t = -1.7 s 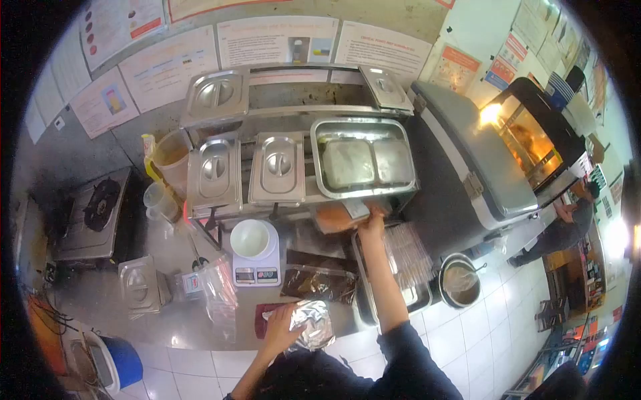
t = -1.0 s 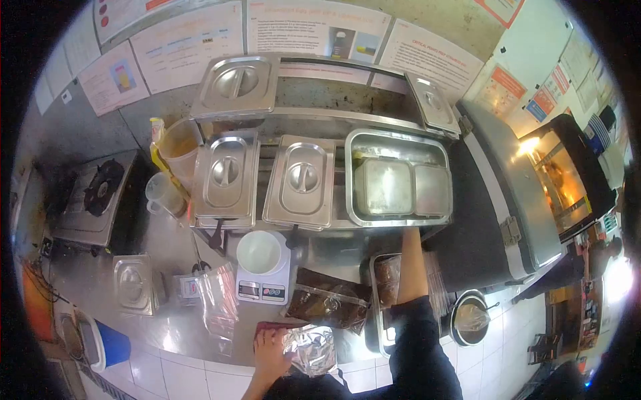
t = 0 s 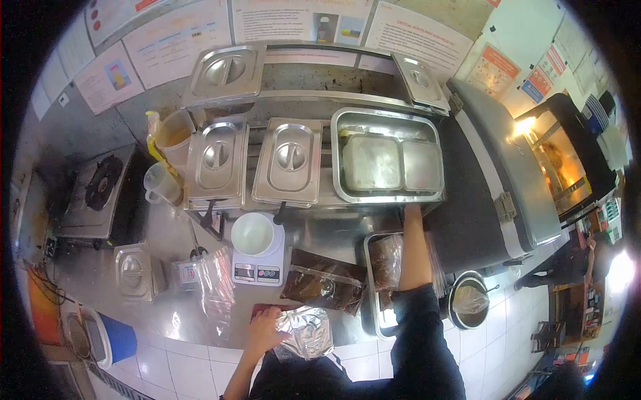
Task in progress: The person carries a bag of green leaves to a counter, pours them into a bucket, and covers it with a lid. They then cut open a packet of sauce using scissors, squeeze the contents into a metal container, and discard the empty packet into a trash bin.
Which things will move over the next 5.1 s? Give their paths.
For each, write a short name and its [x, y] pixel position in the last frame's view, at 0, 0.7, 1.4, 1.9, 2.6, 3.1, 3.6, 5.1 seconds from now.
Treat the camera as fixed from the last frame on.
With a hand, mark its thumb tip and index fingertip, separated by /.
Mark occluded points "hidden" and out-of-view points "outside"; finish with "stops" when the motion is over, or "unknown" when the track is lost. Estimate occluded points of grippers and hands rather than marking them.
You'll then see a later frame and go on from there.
brown sauce packet: [324, 282] [324, 282] [324, 282] [324, 282] [324, 282] [297, 286] [214, 346] [158, 330]
silver foil pouch: [304, 332] [314, 324] [371, 225] hidden hidden hidden hidden hidden
left hand: [287, 330]/[279, 310] [288, 323]/[279, 313] [298, 308]/[288, 284] [285, 312]/[275, 295] [201, 274]/[186, 258] [200, 305]/[184, 278] [211, 341]/[215, 326] [136, 333]/[136, 331]
right hand: [402, 166]/[406, 170] [383, 183]/[391, 183] [390, 205]/[388, 205] [395, 175]/[395, 176] [344, 316]/[349, 291] [331, 293]/[324, 292] [192, 337]/[185, 331] [128, 278]/[122, 269]

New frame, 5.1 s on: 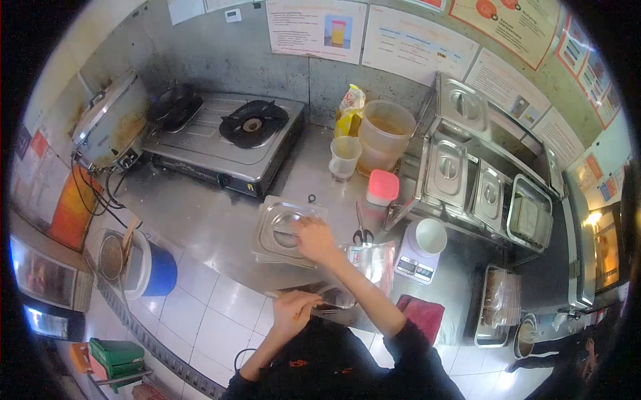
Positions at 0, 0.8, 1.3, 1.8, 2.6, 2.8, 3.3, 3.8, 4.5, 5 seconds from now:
brown sauce packet: [329, 298] [302, 298] [313, 285] [307, 282] [285, 276] [282, 273] [282, 273] [287, 281] [279, 274] [300, 283]
square steel lid: [287, 231] [430, 305] [443, 324] [433, 315] stops
black-handled scissors: [362, 229] [362, 229] [362, 229] [362, 229] [360, 225] [366, 221] [322, 270] [327, 287] [336, 314] [404, 295]
left hand: [313, 297]/[316, 295] [288, 284]/[293, 282] [306, 266]/[307, 264] [302, 262]/[302, 258] [293, 264]/[297, 263] [287, 255]/[286, 250] [287, 251]/[274, 236] [298, 269]/[293, 266] [317, 291]/[320, 293] [288, 282]/[269, 287]
right hand: [297, 233]/[293, 222] [421, 310]/[419, 298] [447, 333]/[448, 328] [413, 285]/[413, 280] [365, 229]/[370, 224] [372, 229]/[376, 221] [325, 288]/[331, 275] [340, 302]/[337, 294] [344, 329]/[345, 324] [398, 309]/[400, 307]

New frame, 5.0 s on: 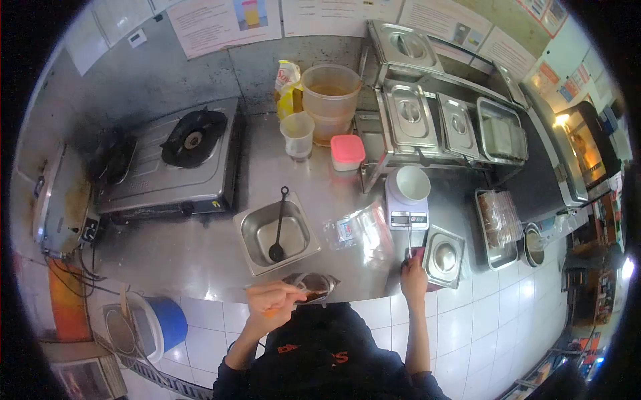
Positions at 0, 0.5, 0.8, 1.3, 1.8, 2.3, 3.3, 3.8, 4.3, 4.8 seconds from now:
brown sauce packet: [311, 287] [274, 310] [257, 303] [248, 301] [250, 286] [249, 278] [257, 271] [255, 280] [257, 276] [260, 271]
left hand: [297, 290]/[281, 305] [258, 315]/[228, 336] [231, 281]/[213, 301] [247, 244]/[231, 245] [252, 240]/[241, 237] [250, 236]/[243, 234] [241, 234]/[231, 241] [239, 239]/[229, 249] [238, 236]/[230, 251] [242, 234]/[234, 249]
right hand: [409, 265]/[409, 263] [353, 263]/[354, 248] [287, 325]/[253, 285] [271, 319]/[259, 313] [260, 303]/[248, 304] [252, 295]/[245, 294] [257, 284]/[244, 286] [249, 297]/[247, 300] [251, 293]/[248, 293] [250, 289]/[248, 289]

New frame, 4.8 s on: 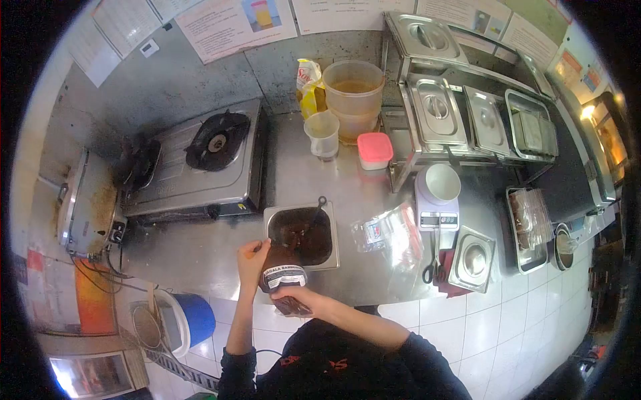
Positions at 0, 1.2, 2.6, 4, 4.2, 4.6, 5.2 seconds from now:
brown sauce packet: [284, 275] [285, 278] hidden [277, 257] [278, 258] [281, 258] [284, 261]
left hand: [267, 237]/[258, 253] [270, 233]/[263, 249] [273, 222]/[272, 224] [272, 232]/[268, 244] [272, 231]/[270, 244] [276, 233]/[277, 242] [274, 227]/[270, 239]
right hand: [274, 293]/[272, 293] [279, 311]/[278, 306] [276, 271]/[277, 265] [269, 269]/[275, 267] [269, 267]/[275, 267] [274, 268]/[278, 268] [277, 277]/[280, 275]

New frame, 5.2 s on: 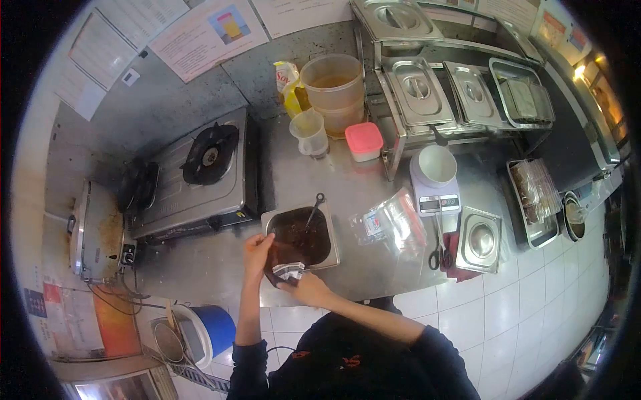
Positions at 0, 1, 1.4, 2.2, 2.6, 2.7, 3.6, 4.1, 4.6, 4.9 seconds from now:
brown sauce packet: [286, 265] [288, 274] [286, 276] [285, 272] [289, 285] [287, 283] [279, 276] stops
left hand: [273, 233]/[271, 245] [266, 258]/[266, 259] [266, 260]/[269, 259] [272, 271]/[270, 271] [278, 285]/[278, 279] [275, 285]/[275, 278] [289, 312]/[273, 284] [272, 301]/[277, 287] [269, 307]/[273, 294] [272, 305]/[274, 292]
right hand: [282, 282]/[285, 279] [299, 288]/[301, 291] [278, 287]/[272, 286] [278, 280]/[275, 273] [277, 271]/[272, 276] [273, 269]/[270, 276] [272, 266]/[260, 276] [268, 271]/[272, 274] [271, 270]/[269, 271] [274, 263]/[273, 269]

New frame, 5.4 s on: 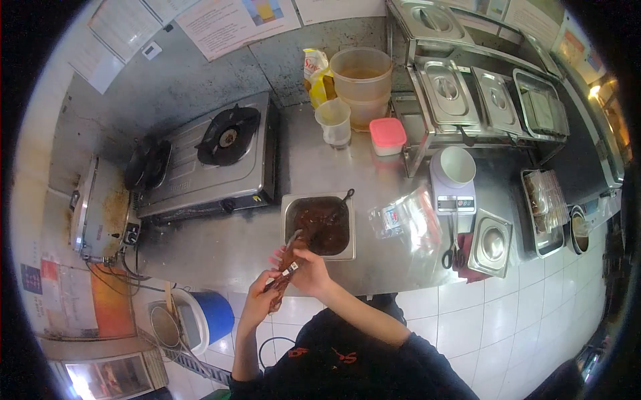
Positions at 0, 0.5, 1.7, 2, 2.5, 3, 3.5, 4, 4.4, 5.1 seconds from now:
brown sauce packet: [287, 265] [291, 266] [293, 259] [297, 254] [294, 252] [299, 250] [302, 251] [304, 256] [303, 254] [296, 253]
left hand: [278, 292]/[281, 275] [280, 294]/[283, 280] [290, 297]/[270, 274] [286, 294]/[281, 285] [293, 285]/[291, 278] [295, 273]/[279, 256] [296, 274]/[296, 259] [296, 278]/[297, 269] [299, 277]/[299, 274] [292, 272]/[297, 272]
right hand: [291, 247]/[284, 248] [291, 244]/[287, 251] [282, 264]/[291, 252] [286, 260]/[291, 249] [284, 261]/[286, 262] [290, 259]/[284, 254] [291, 254]/[289, 258] [293, 249]/[290, 250] [296, 243]/[296, 246] [293, 231]/[290, 240]

